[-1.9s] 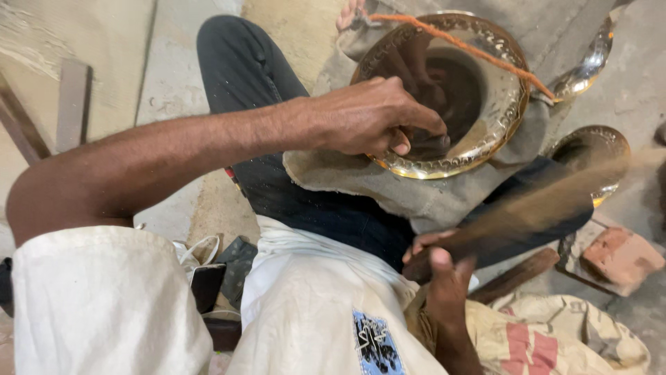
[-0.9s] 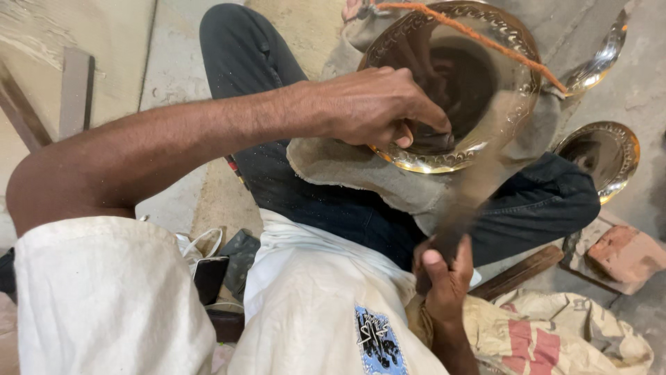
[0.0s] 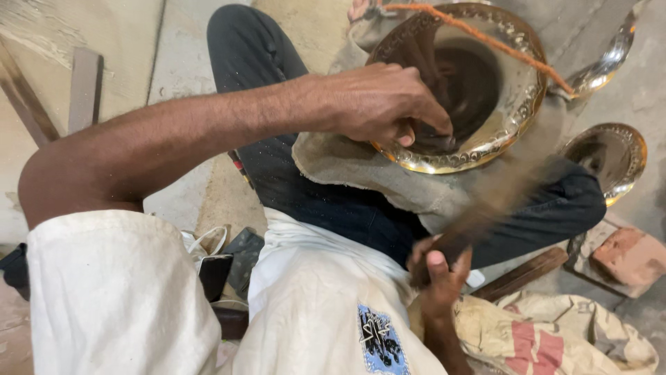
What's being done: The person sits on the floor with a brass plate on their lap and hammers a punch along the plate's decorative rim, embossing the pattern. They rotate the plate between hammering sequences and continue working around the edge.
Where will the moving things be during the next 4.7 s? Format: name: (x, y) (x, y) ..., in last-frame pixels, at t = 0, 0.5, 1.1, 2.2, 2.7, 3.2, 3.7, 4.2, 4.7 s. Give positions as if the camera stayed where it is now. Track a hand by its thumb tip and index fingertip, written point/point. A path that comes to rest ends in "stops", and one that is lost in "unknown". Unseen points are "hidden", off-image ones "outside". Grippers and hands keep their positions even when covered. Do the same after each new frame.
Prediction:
flat wooden mallet stick: (491, 198) (446, 196) (475, 201) (662, 99) (517, 109) (603, 123) (603, 139) (556, 146) (525, 131)
small metal punch: (444, 141) (440, 141) (436, 143) (447, 118) (472, 129) (477, 128) (481, 126) stops
left hand: (412, 141)/(450, 129) (407, 139)/(447, 128) (404, 142)/(443, 134) (429, 139)/(459, 107) (448, 152)/(480, 117) (454, 147)/(486, 111) (455, 144)/(490, 111) (458, 142)/(496, 109) (456, 138)/(494, 106)
right hand: (430, 252)/(434, 234) (424, 256)/(427, 241) (413, 254)/(418, 243) (555, 152)/(612, 145) (508, 194)/(556, 162) (564, 190)/(599, 153) (557, 208)/(592, 170) (517, 221)/(559, 189) (509, 223)/(557, 193)

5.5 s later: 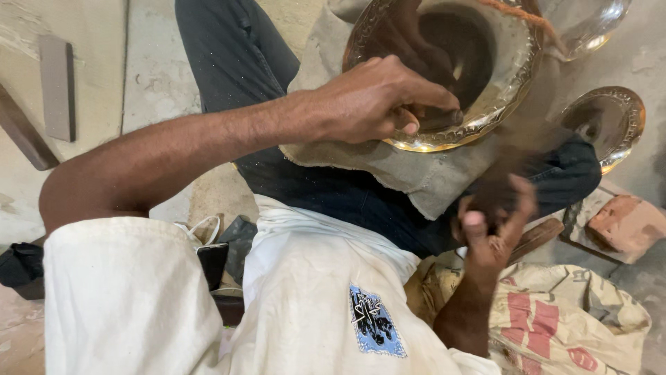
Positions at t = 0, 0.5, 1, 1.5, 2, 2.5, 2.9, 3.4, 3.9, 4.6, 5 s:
flat wooden mallet stick: (520, 141) (476, 138) (520, 151) (463, 151) (486, 156) (458, 153) (470, 158) (450, 163) (469, 159) (536, 190) (511, 185)
small metal punch: (446, 119) (443, 118) (444, 119) (434, 122) (440, 109) (437, 111) (436, 112) (433, 114) (433, 117) (435, 110) (434, 110)
left hand: (419, 127)/(456, 100) (414, 128)/(452, 103) (411, 129)/(451, 102) (407, 118)/(449, 102) (401, 115)/(445, 96) (401, 118)/(444, 95) (402, 116)/(441, 97) (400, 114)/(442, 102) (394, 113)/(438, 104) (397, 109)/(439, 98) (399, 107)/(441, 96)
right hand: (479, 216)/(515, 188) (463, 222)/(511, 188) (458, 231)/(498, 194) (444, 233)/(473, 200) (438, 226)/(443, 210) (432, 223)/(440, 208) (428, 226)/(435, 208) (419, 228)/(424, 212) (420, 223)/(426, 208) (434, 226)/(442, 209) (431, 225)/(437, 207)

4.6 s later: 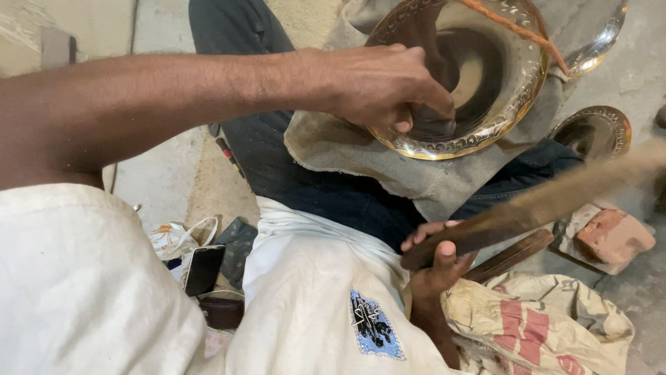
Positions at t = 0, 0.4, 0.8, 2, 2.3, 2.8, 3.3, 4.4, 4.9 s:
engraved brass plate: (455, 73) (455, 73) (455, 73) (451, 71) (469, 70) stops
flat wooden mallet stick: (536, 205) (511, 200) (461, 175) (582, 49) (664, 95) (558, 99) (615, 114) (498, 106) (491, 98)
small metal punch: (443, 126) (443, 125) (441, 123) outside (436, 74) (470, 114) (470, 112) (459, 108) (450, 100)
left hand: (407, 123)/(448, 115) (409, 121)/(450, 113) (407, 117)/(445, 115) (402, 12)/outside (418, 112)/(451, 66) (451, 132)/(482, 100) (448, 130)/(472, 106) (446, 127)/(478, 89) (436, 120)/(466, 86)
right hand: (437, 237)/(444, 220) (433, 236)/(439, 217) (421, 238)/(426, 216) (488, 133)/(543, 128) (575, 117)/outside (521, 169)/(580, 132) (547, 162)/(592, 121) (511, 165)/(544, 126) (495, 166)/(528, 122)

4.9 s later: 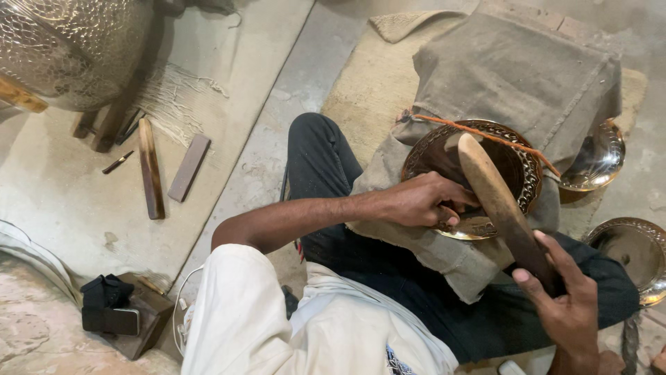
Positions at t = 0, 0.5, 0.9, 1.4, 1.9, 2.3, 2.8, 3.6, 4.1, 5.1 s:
flat wooden mallet stick: (507, 214) (540, 155) (563, 186) (547, 199) (515, 200) (514, 204) (525, 205) (620, 199) (517, 225) (507, 228)
small metal punch: (468, 211) (475, 213) (482, 208) (482, 208) (482, 208) (482, 210) (483, 210) (483, 211) (475, 213) (469, 214)
right hand: (520, 273)/(544, 236) (504, 222)/(539, 213) (539, 246)/(578, 228) (557, 257)/(598, 216) (543, 267)/(573, 226) (542, 272)/(573, 233) (548, 278)/(582, 246) (535, 282)/(575, 248) (533, 289)/(570, 264) (513, 294)/(552, 267)

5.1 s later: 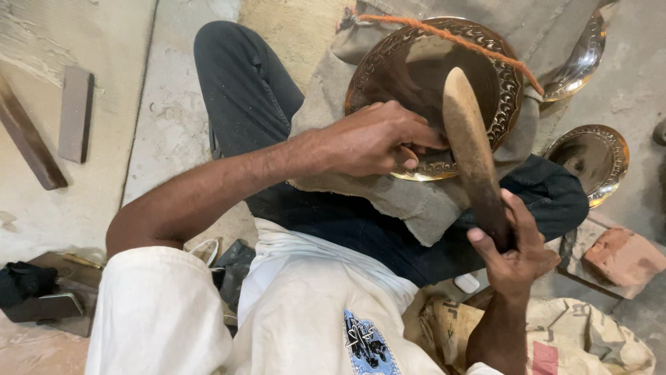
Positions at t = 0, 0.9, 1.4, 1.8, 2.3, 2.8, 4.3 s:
flat wooden mallet stick: (476, 158) (470, 134) (515, 133) (501, 140) (520, 166) (457, 169) (488, 200)
small metal punch: (437, 153) (430, 141) (433, 142) (432, 141) (429, 144) (422, 143) (418, 146)
left hand: (418, 166)/(450, 141) (411, 156)/(442, 122) (407, 154)/(439, 126) (407, 153)/(440, 127) (403, 155)/(436, 127) (398, 154)/(434, 131) (388, 150)/(428, 135)
right hand: (478, 229)/(519, 198) (490, 210)/(533, 177) (469, 218)/(511, 189) (459, 222)/(507, 197) (448, 233)/(492, 206) (442, 243)/(487, 213) (418, 254)/(437, 237)

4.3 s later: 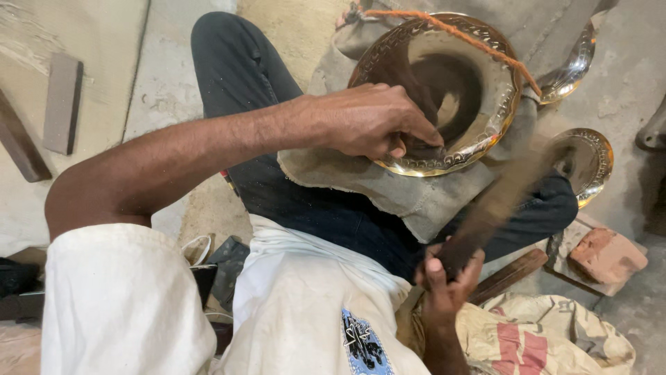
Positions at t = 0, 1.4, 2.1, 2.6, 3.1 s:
flat wooden mallet stick: (497, 206) (476, 189) (448, 193) (449, 184) (586, 84)
small metal punch: (432, 150) (428, 141) (423, 143) (415, 141) (430, 132)
left hand: (401, 153)/(443, 140) (398, 145)/(433, 129) (391, 144)/(432, 135) (384, 141)/(422, 130) (414, 144)/(441, 121)
right hand: (426, 259)/(444, 242) (424, 259)/(429, 243) (418, 259)/(424, 246) (429, 255)/(444, 236) (504, 131)/(568, 123)

